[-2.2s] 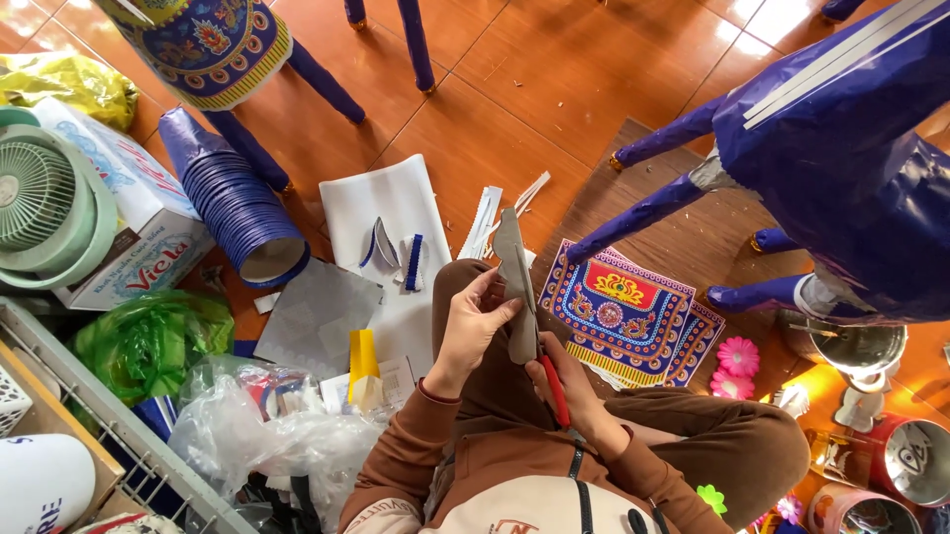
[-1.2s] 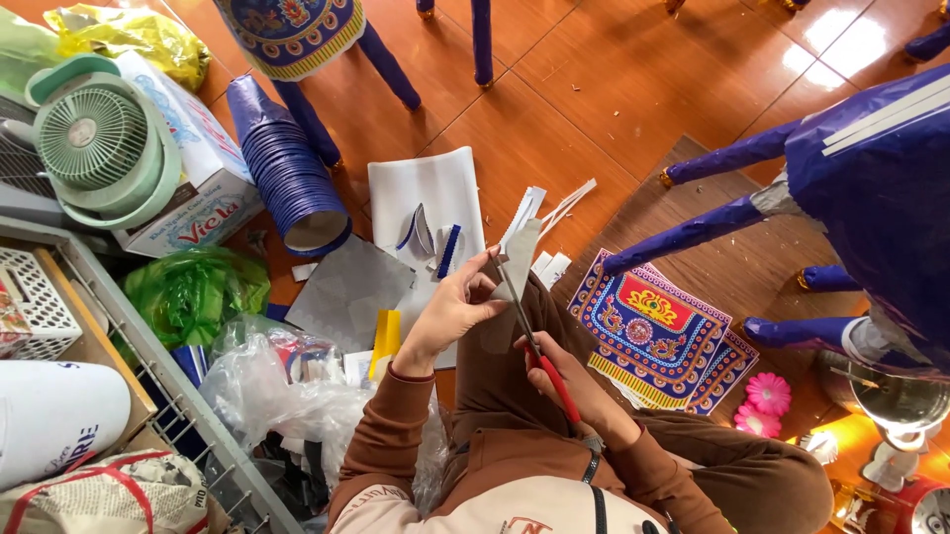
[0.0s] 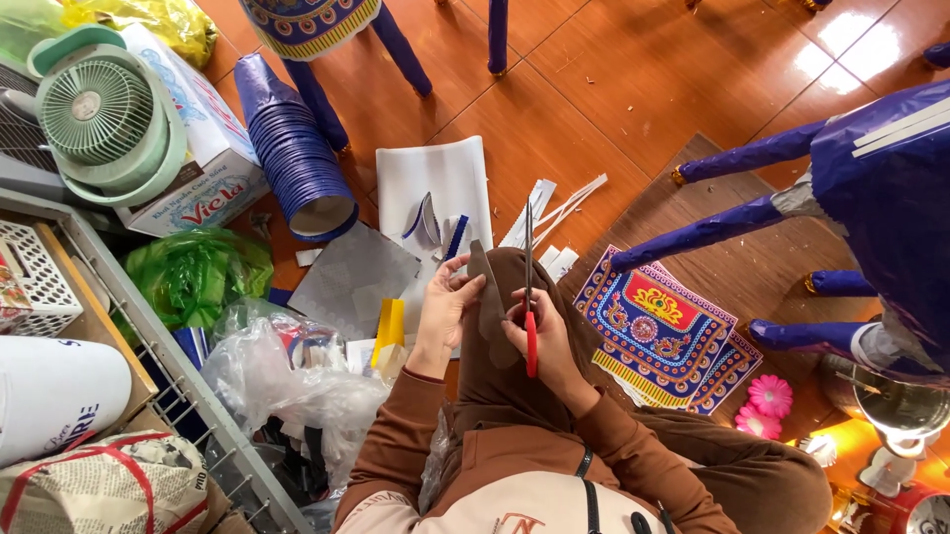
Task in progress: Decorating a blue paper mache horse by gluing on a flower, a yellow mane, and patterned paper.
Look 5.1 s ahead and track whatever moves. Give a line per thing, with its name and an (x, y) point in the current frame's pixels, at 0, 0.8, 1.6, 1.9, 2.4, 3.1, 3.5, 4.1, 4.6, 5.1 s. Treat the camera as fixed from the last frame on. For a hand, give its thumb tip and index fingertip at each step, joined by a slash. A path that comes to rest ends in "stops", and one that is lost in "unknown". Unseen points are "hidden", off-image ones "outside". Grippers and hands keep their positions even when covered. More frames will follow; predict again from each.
red-handled scissors: (530, 314) (514, 313) (496, 338) (502, 334) (502, 338) (508, 337) (497, 350) (813, 517) outside outside
stack of grey paper cutouts: (487, 297) (477, 288) (462, 298) (474, 293) (473, 294) (476, 297) (424, 271) (537, 296) (606, 344) (628, 359)
left hand: (484, 277)/(470, 258) (475, 277)/(464, 264) (463, 275)/(454, 263) (473, 276)/(464, 261) (472, 274)/(464, 266) (480, 286)/(469, 269) (422, 262)/(415, 252) (535, 283)/(532, 272) (602, 336)/(603, 322) (628, 349)/(629, 344)
right hand: (502, 327)/(513, 298) (491, 324)/(501, 289) (482, 345)/(477, 326) (487, 339)/(484, 329) (489, 343)/(482, 326) (494, 345)/(488, 329) (492, 363)/(486, 352) (772, 503)/(815, 497) outside outside

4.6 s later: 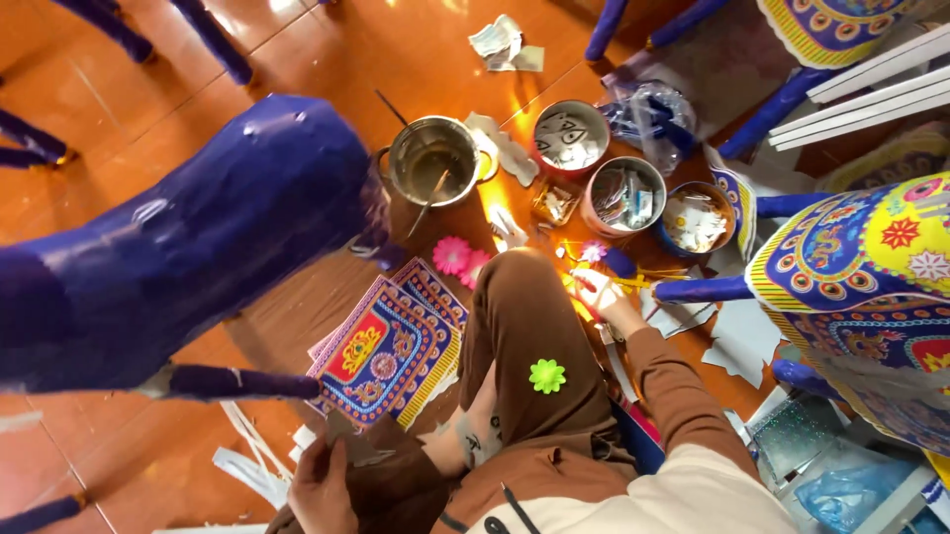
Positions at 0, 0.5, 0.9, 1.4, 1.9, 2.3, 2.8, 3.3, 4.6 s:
red-handled scissors: (589, 297) (593, 310) (590, 288) (596, 370) stops
stack of grey paper cutouts: (353, 439) (378, 407) (395, 419) (368, 397) (369, 429) (375, 417) (382, 405) (374, 418) (361, 427)
left hand: (340, 448)/(330, 439) (366, 409)/(364, 403) (387, 407)/(383, 406) (376, 371)/(368, 372) (358, 411)/(356, 407) (396, 420)/(362, 415) (406, 421)/(400, 429) (396, 424)/(398, 423) (363, 444)/(364, 435)
right hand: (578, 288)/(577, 275) (586, 323)/(591, 320) (598, 299)/(604, 298) (381, 400)/(362, 367) (380, 403)/(372, 383) (392, 387)/(389, 379) (402, 377)/(403, 371) (384, 406)/(385, 399) (382, 432)/(385, 418)

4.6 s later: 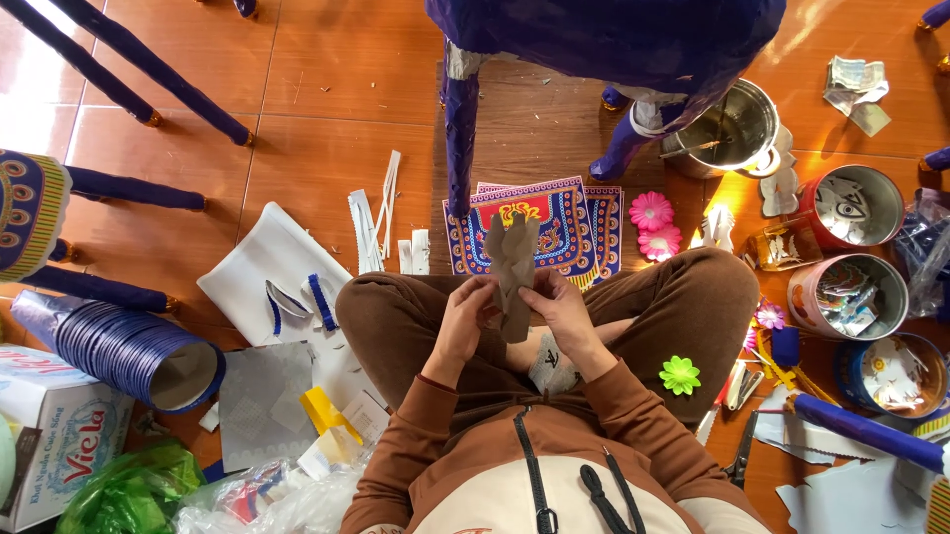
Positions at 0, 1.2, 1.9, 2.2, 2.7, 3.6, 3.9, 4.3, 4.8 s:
stack of grey paper cutouts: (514, 270) (543, 285) (549, 299) (556, 297) (577, 281) (818, 282) (801, 275) stops
single grey paper cutout: hidden (500, 304) (494, 316) (494, 314) (481, 298) (502, 279) (508, 271) (519, 287) (515, 293)
left hand: (494, 285)/(499, 280) (515, 304)/(507, 275) (516, 301)/(503, 286) (510, 296)/(498, 279) (507, 293)/(491, 269) (520, 284)/(523, 273) (534, 293)/(528, 270) (538, 298)/(534, 279) (520, 275)/(522, 277)
right hand: (516, 290)/(524, 282) (527, 296)/(535, 277) (524, 301)/(541, 276) (530, 295)/(548, 272) (557, 276)/(577, 260) (816, 281)/(857, 268) (520, 294)/(530, 277) (521, 283)/(525, 285) (525, 281)/(524, 268)

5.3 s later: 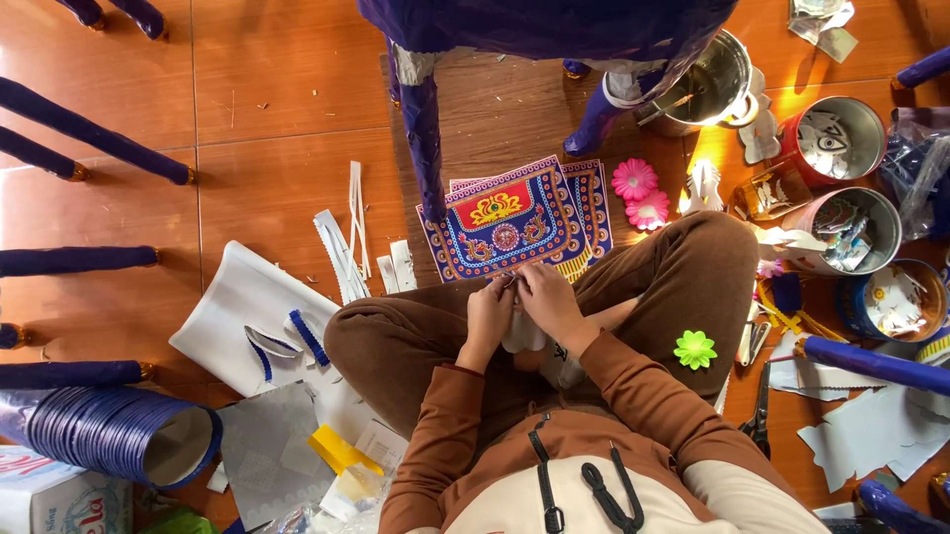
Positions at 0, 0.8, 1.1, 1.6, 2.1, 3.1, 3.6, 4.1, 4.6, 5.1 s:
single grey paper cutout: (518, 311) (516, 301) (504, 281) (504, 280) (501, 280) (515, 279) stops
left hand: (513, 288)/(516, 280) (515, 279)/(510, 273) (504, 278)/(494, 262) (502, 275)/(495, 266) (510, 276)/(502, 279) (517, 275)/(514, 273) (513, 275)/(512, 273) (516, 280)/(509, 268) (512, 280)/(510, 260) (504, 265)/(507, 257)
right hand: (519, 282)/(518, 276) (517, 280)/(522, 281) (513, 284)/(517, 284) (509, 289)/(508, 273) (510, 285)/(509, 269) (521, 275)/(518, 249) (527, 273)/(523, 242) (521, 278)/(518, 242) (530, 267)/(525, 248) (516, 262)/(514, 239)

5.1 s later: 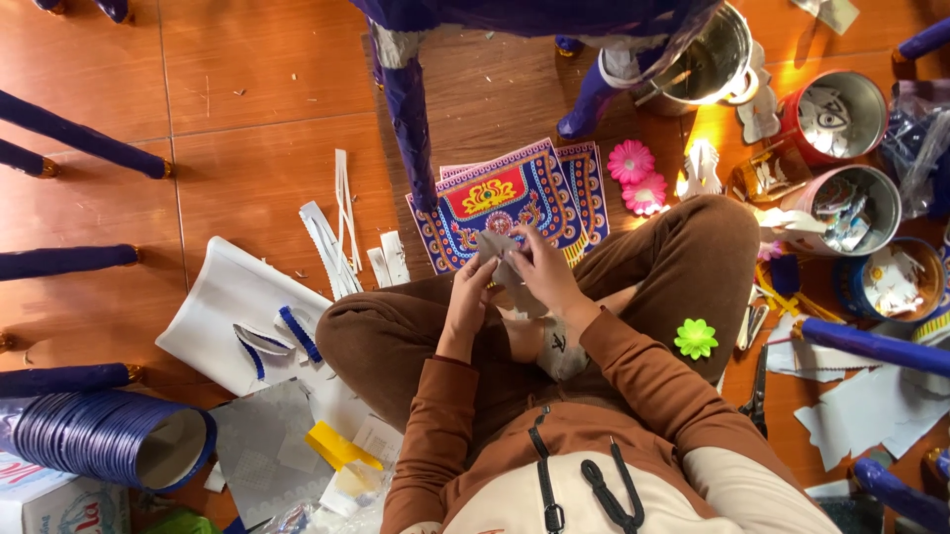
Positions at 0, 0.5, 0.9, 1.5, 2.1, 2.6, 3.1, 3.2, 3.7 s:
single grey paper cutout: (508, 271) (491, 242) (488, 216) (502, 226) (505, 232) (510, 250) (493, 247) (490, 249) (495, 233)
left hand: (498, 259)/(500, 250) (469, 224)/(464, 218) (509, 216)/(503, 197) (501, 229)/(497, 201) (500, 234)/(498, 202) (506, 221)/(502, 193) (516, 303)/(505, 275) (522, 313)/(506, 276) (521, 317)/(509, 279)
right hand: (509, 256)/(507, 232) (497, 254)/(501, 244) (507, 238)/(504, 223) (507, 240)/(515, 220) (513, 285)/(504, 260) (509, 314)/(501, 282) (465, 220)/(464, 190) (464, 223)/(465, 189) (509, 194)/(510, 164)

